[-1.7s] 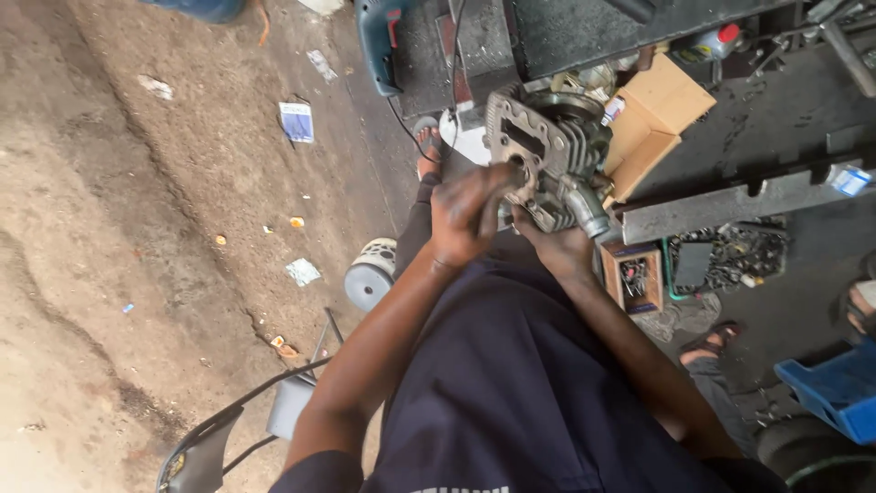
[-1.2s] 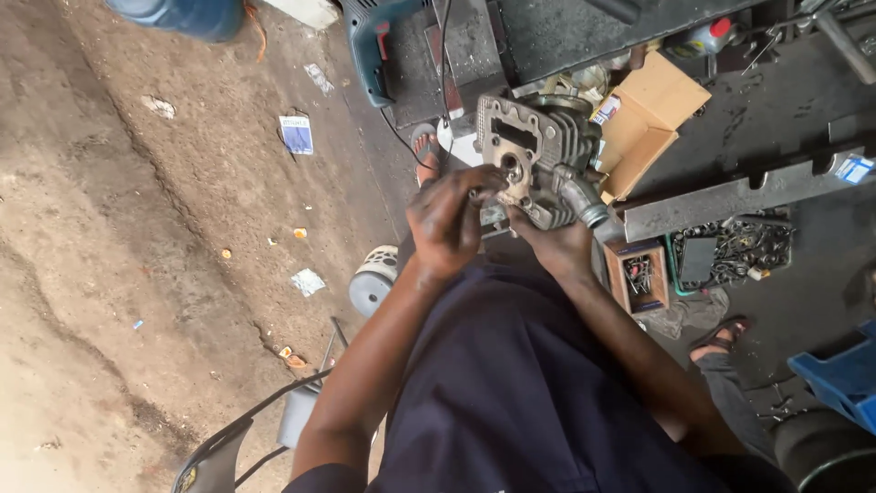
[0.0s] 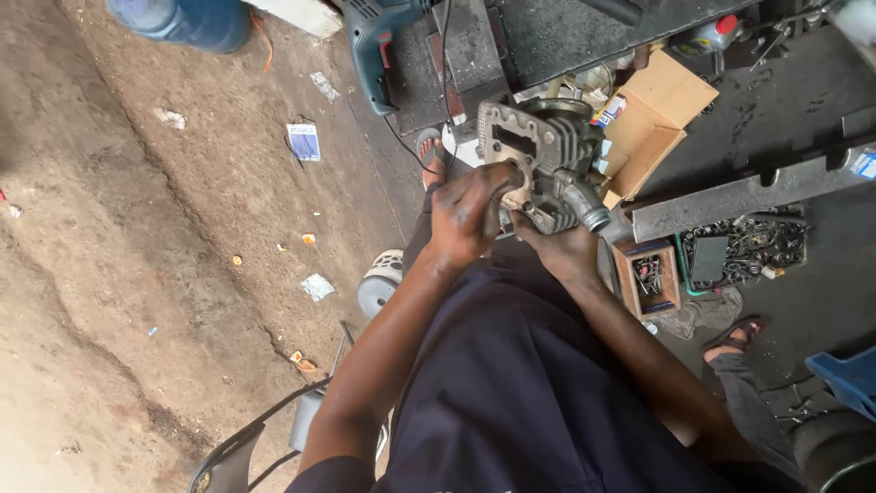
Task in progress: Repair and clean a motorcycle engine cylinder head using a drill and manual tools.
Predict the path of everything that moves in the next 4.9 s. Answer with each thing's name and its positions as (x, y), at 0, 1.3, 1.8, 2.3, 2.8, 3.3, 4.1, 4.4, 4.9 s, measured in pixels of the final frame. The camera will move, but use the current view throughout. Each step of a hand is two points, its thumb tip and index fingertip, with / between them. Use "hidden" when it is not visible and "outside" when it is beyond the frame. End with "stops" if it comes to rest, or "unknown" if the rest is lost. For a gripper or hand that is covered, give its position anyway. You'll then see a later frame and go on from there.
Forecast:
left hand: (495, 193)/(505, 173) (471, 170)/(480, 163) (477, 172)/(485, 162) (485, 184)/(494, 164) (491, 183)/(501, 169) (485, 179)/(501, 165) (486, 195)/(508, 180) (488, 205)/(505, 185) (486, 196)/(506, 175)
right hand: (516, 220)/(535, 184) (513, 223)/(534, 186) (518, 221)/(533, 186) (513, 218)/(531, 184) (515, 220)/(536, 187) (517, 223)/(537, 188) (520, 224)/(538, 189) (533, 210)/(543, 184) (539, 206)/(539, 185)

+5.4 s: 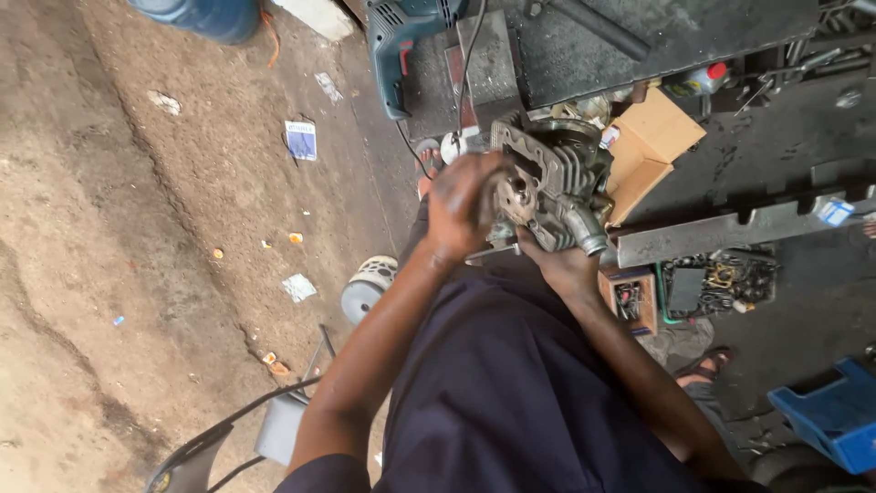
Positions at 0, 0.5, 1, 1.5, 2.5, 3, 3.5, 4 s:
finned aluminium cylinder head: (547, 181) (619, 212) (636, 248) (613, 231) (562, 199) (546, 174) (551, 177) (538, 183)
thin metal engine valve: hidden hidden hidden hidden (480, 279) (504, 216) (473, 221) hidden
left hand: (484, 191)/(499, 179) (315, 254)/(300, 235) (326, 311)/(321, 312) (307, 256)/(299, 256) (496, 382)/(504, 388) (517, 280)/(526, 264) (463, 260)/(465, 244) (476, 241)/(469, 229)
right hand: (536, 230)/(544, 203) (584, 302)/(610, 264) (628, 315)/(590, 299) (593, 314)/(576, 297) (528, 293)/(555, 262) (533, 243)/(584, 205) (527, 239)/(589, 198) (521, 243)/(575, 199)

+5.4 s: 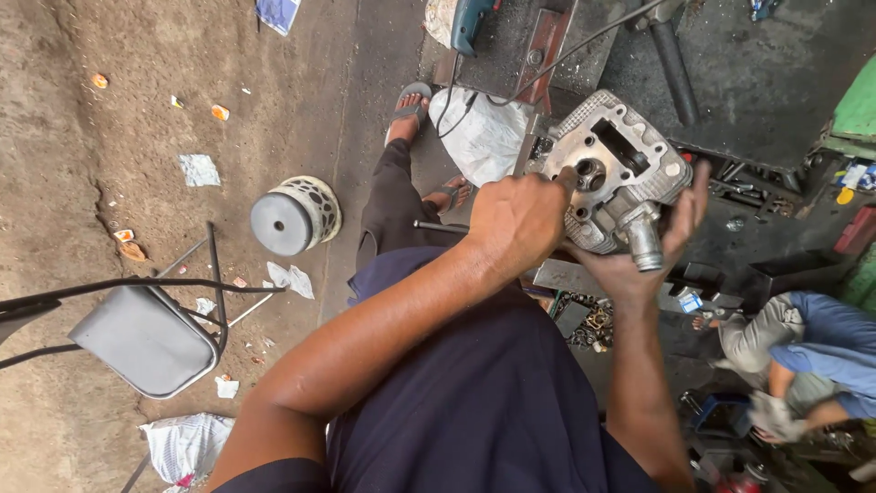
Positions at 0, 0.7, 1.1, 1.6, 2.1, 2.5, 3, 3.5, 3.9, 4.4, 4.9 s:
finned aluminium cylinder head: (612, 171) (606, 164) (598, 162) (598, 166) (596, 167) (596, 165) (592, 163) (593, 163) (591, 164) (595, 167) (597, 169)
left hand: (553, 210)/(558, 180) (548, 211)/(555, 160) (560, 206)/(554, 161) (554, 212)/(551, 177) (538, 204)/(538, 189) (535, 209)/(526, 200) (549, 212)/(552, 168) (533, 207)/(536, 192) (535, 217)/(555, 170) (543, 204)/(553, 167) (526, 214)/(540, 195)
right hand: (552, 233)/(691, 192) (554, 224)/(669, 177) (557, 213)/(660, 190) (543, 224)/(653, 197) (535, 230)/(654, 198) (533, 232)/(654, 195) (541, 225)/(652, 195) (534, 233)/(651, 195) stops

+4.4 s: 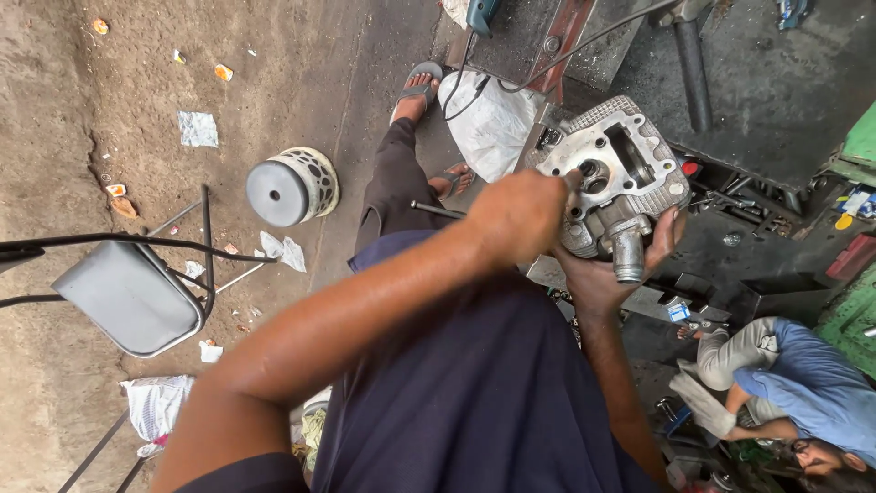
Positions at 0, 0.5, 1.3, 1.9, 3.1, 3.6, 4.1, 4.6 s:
left hand: (555, 207)/(570, 170) (537, 215)/(553, 197) (547, 167)/(534, 151) (550, 218)/(586, 185) (567, 223)/(574, 209) (561, 206)/(561, 197) (565, 204)/(571, 193) (564, 210)/(556, 207)

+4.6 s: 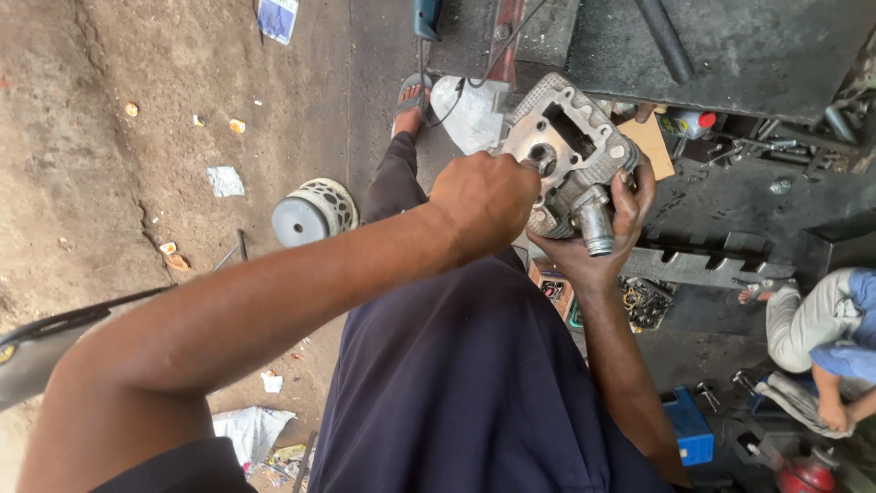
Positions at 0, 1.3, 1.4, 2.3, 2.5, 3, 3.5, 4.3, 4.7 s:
left hand: (514, 201)/(511, 200) (523, 213)/(528, 195) (524, 211)/(525, 204) (542, 201)/(539, 195) (532, 198)/(529, 196) (546, 195)/(543, 189) (496, 171)/(513, 161) (516, 166)/(515, 161) (508, 205)/(526, 175)

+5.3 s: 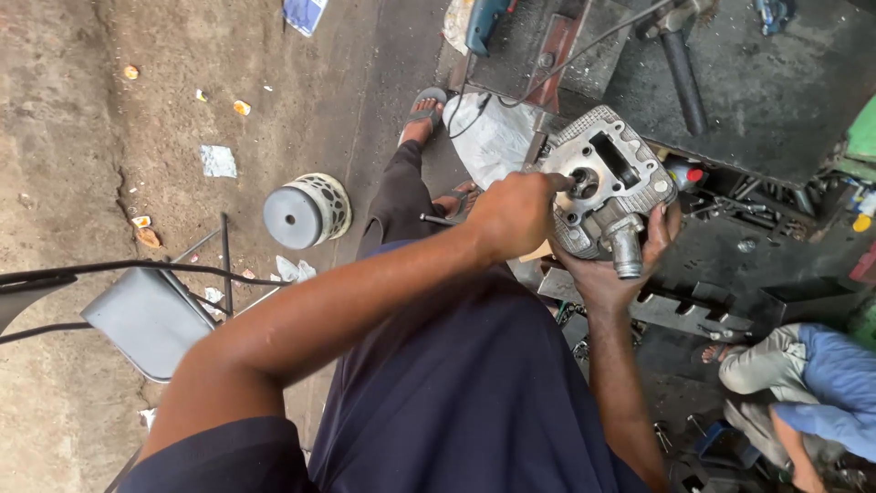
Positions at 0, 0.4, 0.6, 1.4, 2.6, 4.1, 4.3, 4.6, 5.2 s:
finned aluminium cylinder head: (608, 181) (599, 184) (601, 182) (616, 208) (620, 173) (612, 211) (621, 219) (626, 216) (619, 217)
thin metal engine valve: hidden hidden hidden (269, 223) hidden hidden hidden (682, 197) (635, 216)
left hand: (546, 211)/(569, 180) (557, 191)/(559, 182) (531, 211)/(546, 192) (267, 233)/(265, 225) (387, 101)/(388, 88) (621, 135)/(637, 93) (655, 192)/(669, 172) (674, 195)/(683, 179) (622, 185)/(622, 173)
right hand: (551, 235)/(655, 209) (548, 234)/(632, 207) (550, 233)/(655, 195) (559, 240)/(653, 203) (569, 236)/(670, 218) (652, 238)/(661, 229) (653, 242)/(664, 234) (661, 241)/(670, 233) (659, 247)/(662, 237)

